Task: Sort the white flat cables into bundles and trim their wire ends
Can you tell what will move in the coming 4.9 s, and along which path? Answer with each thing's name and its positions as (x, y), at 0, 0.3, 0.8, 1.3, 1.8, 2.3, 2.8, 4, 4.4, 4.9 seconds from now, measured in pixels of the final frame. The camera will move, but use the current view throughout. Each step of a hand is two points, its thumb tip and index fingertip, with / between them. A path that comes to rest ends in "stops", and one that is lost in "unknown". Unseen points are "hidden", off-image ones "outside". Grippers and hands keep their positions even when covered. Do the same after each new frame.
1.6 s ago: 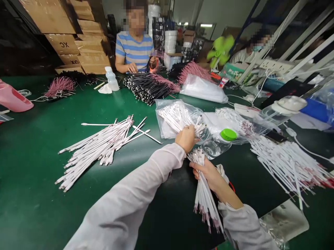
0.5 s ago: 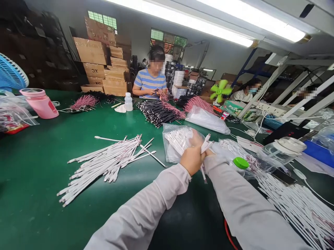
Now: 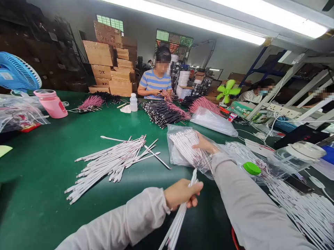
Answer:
thick bundle of white flat cables: (188, 146) (186, 147) (191, 153) stops
small bunch of white flat cables: (182, 210) outside (167, 213) (165, 221) (170, 224) (170, 225) (175, 225) (174, 223) (208, 212) (212, 173)
left hand: (205, 181)/(198, 194) outside (181, 205)/(177, 198) (177, 204)/(176, 210) (181, 217)/(181, 217) (177, 208)/(179, 212) (177, 207)/(178, 207) (177, 210)/(179, 222) (187, 233)/outside (184, 236)/outside
right hand: (191, 142)/(192, 132) (190, 142)/(192, 133) (176, 193)/(181, 197) (173, 195)/(167, 195) (180, 190)/(178, 191) (182, 185)/(185, 192) (174, 191)/(173, 194) (172, 195)/(167, 197) (205, 184)/(205, 192) (199, 150)/(202, 155)

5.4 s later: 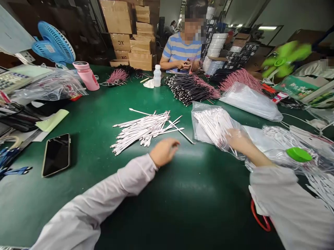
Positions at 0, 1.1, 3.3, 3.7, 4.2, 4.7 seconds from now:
large bundle of white flat cables: (151, 127) (151, 127) (165, 134) (172, 140) (179, 136) (211, 105)
loose bundle of white flat cables: (135, 131) (135, 132) (154, 146) (164, 148) (155, 142) (152, 142)
left hand: (177, 148)/(180, 145) (147, 127)/(141, 120) unknown
right hand: (224, 133)/(225, 138) (193, 136)/(181, 131) (174, 123)/(173, 128) (167, 132)/(168, 125) (173, 126)/(176, 128) (196, 107)/(199, 106)

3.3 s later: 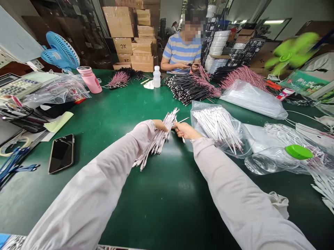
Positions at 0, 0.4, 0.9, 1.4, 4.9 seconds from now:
large bundle of white flat cables: (163, 133) (169, 138) (176, 134) (204, 103) (196, 149)
loose bundle of white flat cables: (152, 144) (160, 146) (152, 141) (149, 141) hidden
right hand: (172, 122)/(172, 127) (165, 131)/(166, 124) (171, 124)/(173, 126) (189, 105)/(193, 104) (184, 133)/(190, 134)

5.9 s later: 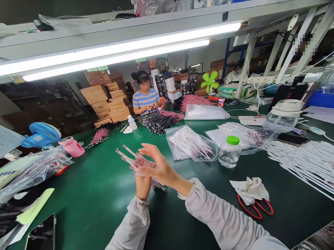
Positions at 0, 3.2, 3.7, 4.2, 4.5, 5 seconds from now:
large bundle of white flat cables: (144, 169) hidden (127, 193) (165, 208) (168, 212) (168, 215)
red-handled scissors: (255, 205) (249, 199) (186, 179) (178, 173) (176, 179) (176, 178)
right hand: (138, 169)/(142, 145) (257, 211)/(255, 202) (183, 184)/(183, 178) (170, 174)/(170, 175) (173, 179)/(168, 176) (173, 178)/(169, 177)

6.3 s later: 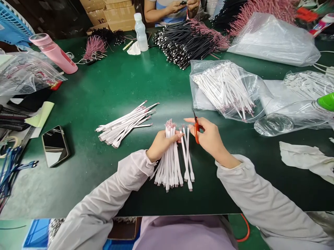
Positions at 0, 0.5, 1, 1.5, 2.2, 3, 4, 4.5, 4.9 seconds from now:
red-handled scissors: (196, 128) (191, 133) (198, 126) (195, 131) (191, 129) (195, 128) (194, 131) (192, 133) (195, 130)
right hand: (189, 127)/(184, 123) (189, 132)/(182, 132) (191, 126)/(189, 126) (189, 129)/(180, 125) (182, 129)/(180, 127) (190, 126)/(182, 117) (190, 130)/(181, 125) (190, 132)/(180, 128) (185, 129)/(181, 126)

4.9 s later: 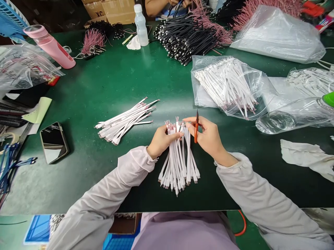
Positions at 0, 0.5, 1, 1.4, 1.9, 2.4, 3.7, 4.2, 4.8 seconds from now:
red-handled scissors: (197, 127) (201, 123) (207, 120) (194, 132) (196, 130) (197, 128) (192, 132) (192, 130) (192, 126)
left hand: (186, 134)/(179, 134) (181, 129)/(178, 136) (179, 137)/(179, 134) (182, 133)/(179, 133) (183, 133)/(179, 132) (184, 132)/(180, 133) (181, 129)/(179, 127) (184, 131)/(178, 130) (184, 131)/(179, 131)
right hand: (186, 126)/(182, 123) (187, 124)/(192, 129) (195, 124)/(197, 127) (189, 129)/(180, 123) (193, 129)/(182, 125) (192, 126)/(183, 120) (188, 130)/(179, 121) (188, 128)/(181, 125) (180, 128)/(179, 125)

